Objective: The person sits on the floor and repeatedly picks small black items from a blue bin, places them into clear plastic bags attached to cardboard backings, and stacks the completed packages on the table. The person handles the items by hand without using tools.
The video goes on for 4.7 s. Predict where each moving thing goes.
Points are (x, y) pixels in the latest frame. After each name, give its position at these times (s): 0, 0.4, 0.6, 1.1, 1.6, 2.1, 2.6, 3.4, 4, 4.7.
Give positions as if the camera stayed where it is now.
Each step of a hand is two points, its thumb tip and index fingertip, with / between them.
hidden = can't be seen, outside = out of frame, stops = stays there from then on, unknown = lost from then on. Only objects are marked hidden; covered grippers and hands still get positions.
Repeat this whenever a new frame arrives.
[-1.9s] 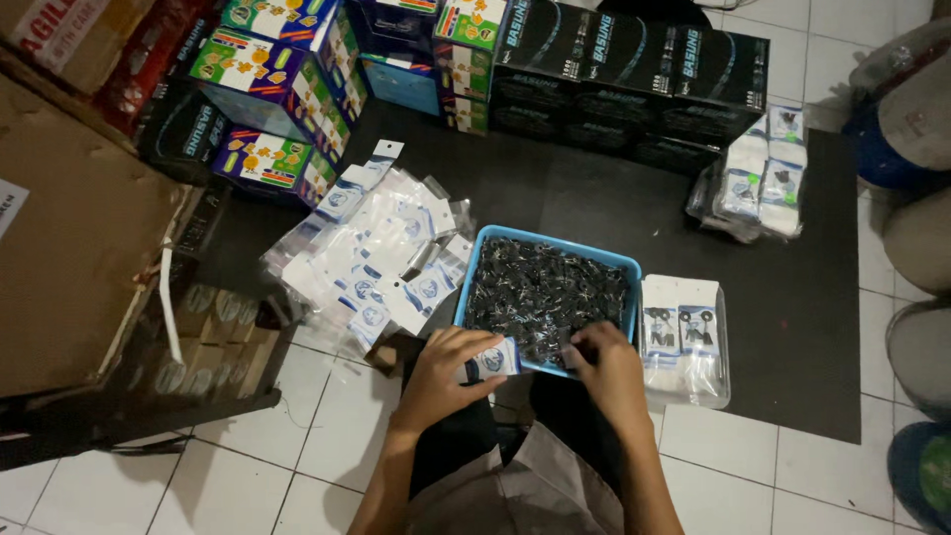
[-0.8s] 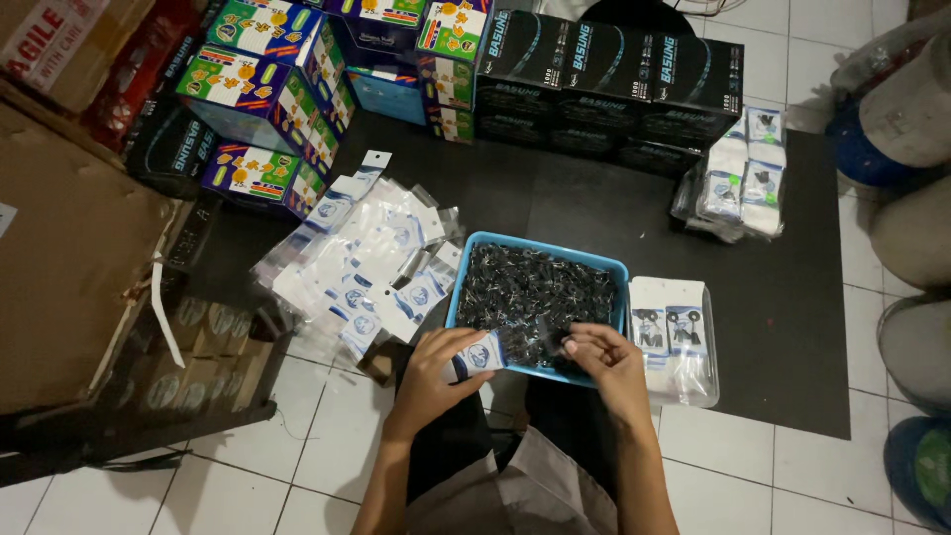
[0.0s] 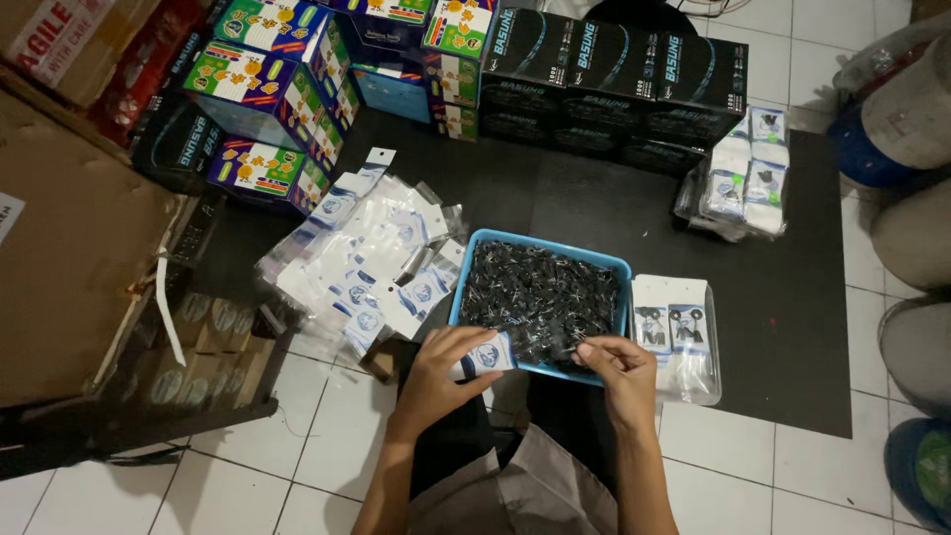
clear bag with blue-white card: (487, 355) (497, 358) (502, 359) (512, 362) (521, 367) (530, 370) (525, 357) (507, 350) (506, 352) (490, 343)
left hand: (499, 372)/(497, 331) (506, 375)/(509, 335) (511, 376)/(516, 338) (521, 378)/(525, 344) (525, 385)/(534, 350) (534, 387)/(544, 358) (519, 362)/(506, 330) (511, 370)/(483, 330) (511, 365)/(478, 320) (500, 352)/(463, 393)
right hand: (578, 348)/(586, 338) (558, 359)/(566, 345) (558, 362)/(568, 347) (556, 373)/(557, 365) (556, 379)/(563, 344) (545, 385)/(538, 343) (540, 375)/(552, 341) (531, 365)/(547, 355) (531, 376)/(546, 371) (581, 342)/(587, 317)

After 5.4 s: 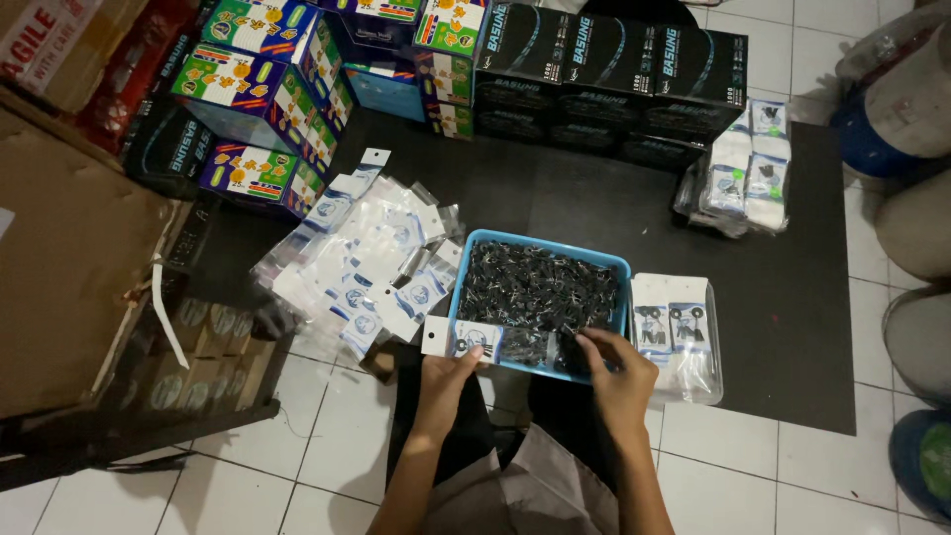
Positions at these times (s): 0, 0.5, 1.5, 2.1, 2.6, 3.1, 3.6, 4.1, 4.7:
clear bag with blue-white card: (477, 340) (477, 343) (482, 344) (499, 346) (505, 352) (514, 359) (522, 368) stops
left hand: (475, 356)/(474, 373) (475, 361)/(473, 367) (482, 364)/(473, 349) (500, 362)/(473, 330) (509, 361)/(502, 371) (519, 366)/(508, 366) (530, 377)/(520, 376) (529, 375)/(518, 391) (522, 381)/(507, 368)
right hand: (575, 338)/(580, 334) (588, 334)/(606, 328) (567, 358)/(580, 350) (568, 358)/(573, 348) (559, 366)/(563, 354) (558, 362)/(567, 359) (548, 370)/(562, 364) (556, 375)/(558, 356) (550, 380)/(551, 368)

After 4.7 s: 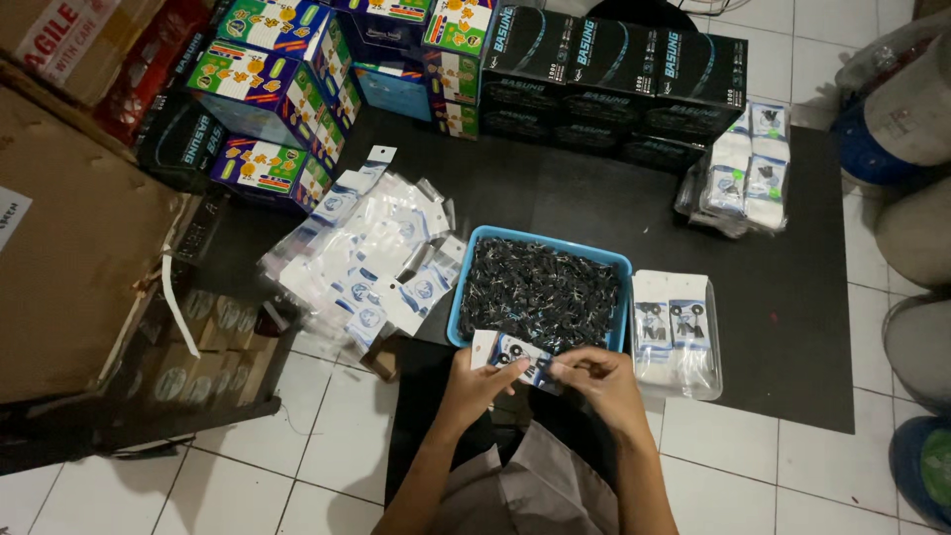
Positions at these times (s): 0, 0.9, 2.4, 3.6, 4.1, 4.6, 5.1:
clear bag with blue-white card: (520, 360) (529, 363) (529, 367) (701, 322) (692, 313) (690, 312) (696, 324)
left hand: (523, 372)/(509, 361) (520, 355)/(522, 376) (522, 363)/(510, 384) (689, 353)/(691, 302) (682, 348)/(684, 298) (684, 353)/(691, 296) (570, 417)/(572, 423)
right hand: (551, 372)/(553, 360) (552, 369)/(551, 348) (545, 371)/(545, 360) (714, 340)/(725, 331) (699, 346)/(685, 312) (699, 350)/(676, 310) (686, 381)/(675, 379)

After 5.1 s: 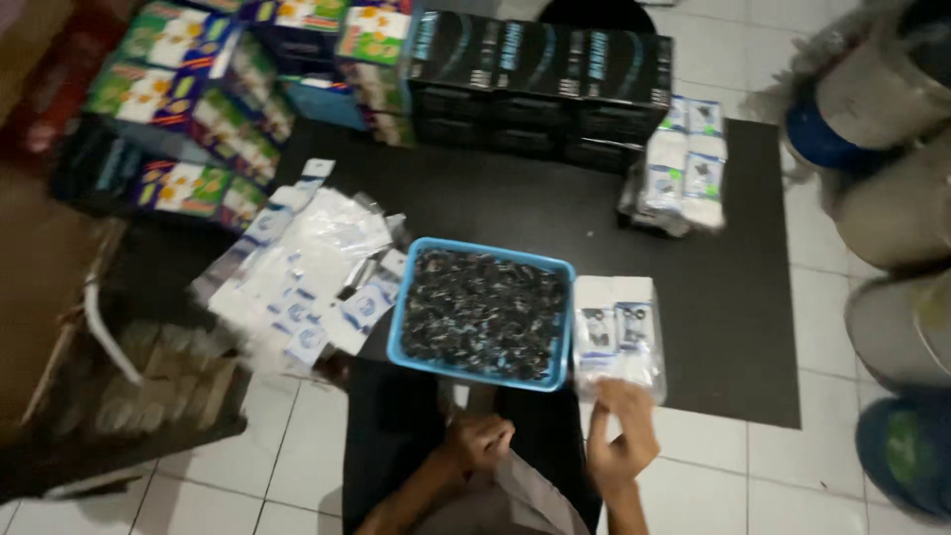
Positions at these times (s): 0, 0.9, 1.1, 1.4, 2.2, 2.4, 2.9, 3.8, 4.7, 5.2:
clear bag with blue-white card: (366, 306) (342, 309) (340, 321) (335, 323) (327, 342) (326, 343) (384, 334) (366, 359) (413, 374) (424, 371)
clear bag with blue-white card: (363, 309) (368, 304) (363, 318) (358, 324) (354, 338) (358, 341) stops
left hand: (510, 430)/(513, 435) (355, 383)/(374, 383) (322, 369)/(342, 368) (335, 364)/(318, 333) (342, 377)/(328, 336) (341, 380)/(327, 338) (317, 383)/(325, 338) (352, 347)/(391, 314) (388, 376)/(426, 325) (394, 376)/(431, 325)
right hand: (607, 393)/(595, 392) (349, 358)/(335, 325) (354, 346)/(343, 330) (338, 364)/(336, 341) (341, 364)/(336, 358) (340, 364)/(337, 363) (395, 341)/(400, 331) (427, 405)/(437, 359) (479, 403)/(491, 383) (493, 395)/(502, 375)

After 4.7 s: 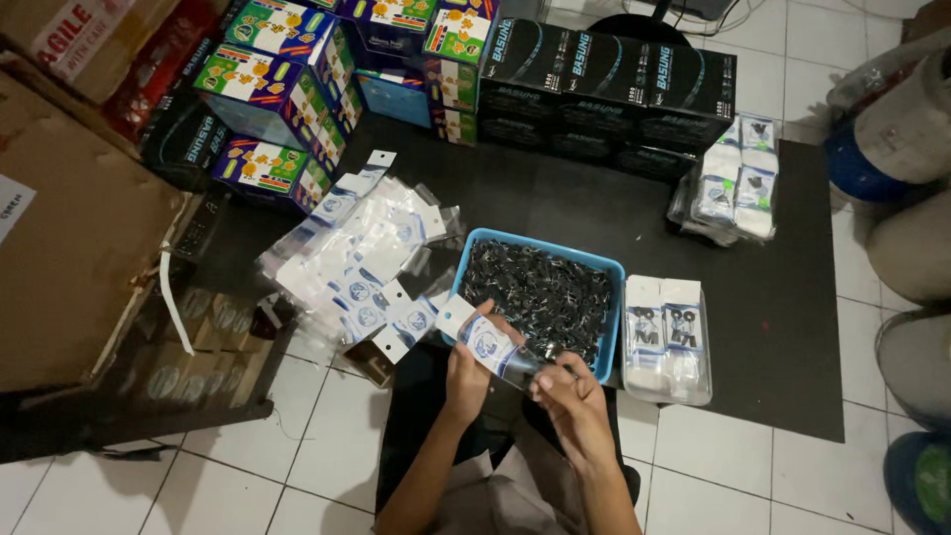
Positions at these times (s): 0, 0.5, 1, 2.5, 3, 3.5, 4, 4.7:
clear bag with blue-white card: (487, 343) (496, 343) (496, 343) (467, 360) (468, 353) (470, 355) (473, 348) (485, 351)
left hand: (461, 344)/(492, 303) (465, 346)/(495, 305) (477, 360)/(510, 322) (495, 378)/(470, 335) (494, 371)/(470, 330) (495, 371)/(471, 331) (502, 365)/(478, 324) (516, 375)/(490, 328)
right hand: (539, 381)/(551, 364) (553, 375)/(561, 357) (551, 387)/(551, 334) (527, 351)/(535, 347) (563, 340)/(574, 339) (570, 343)/(580, 344) (554, 356)/(549, 342) (554, 360)/(559, 352)

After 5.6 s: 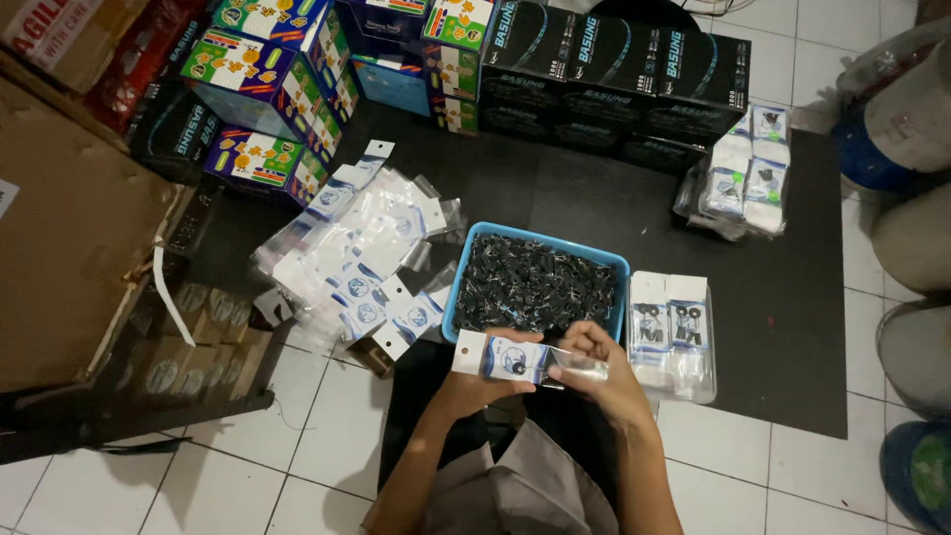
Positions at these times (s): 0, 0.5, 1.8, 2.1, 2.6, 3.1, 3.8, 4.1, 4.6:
clear bag with blue-white card: (511, 360) (520, 359) (522, 358) (510, 360) (477, 337) (476, 339) (482, 337) (488, 337) (498, 343)
left hand: (537, 391)/(523, 338) (546, 389)/(535, 341) (517, 374)/(513, 379) (510, 371)/(505, 373) (476, 339)/(470, 345) (475, 343)/(472, 351) (482, 342)/(479, 350) (487, 341)/(482, 348) (498, 350)/(492, 352)
right hand: (548, 374)/(571, 339) (541, 370)/(549, 351) (535, 380)/(541, 358) (531, 380)/(534, 360) (535, 352)/(528, 339) (543, 350)/(536, 348) (558, 347)/(558, 343) (558, 365)/(561, 347) (549, 362)/(566, 350)

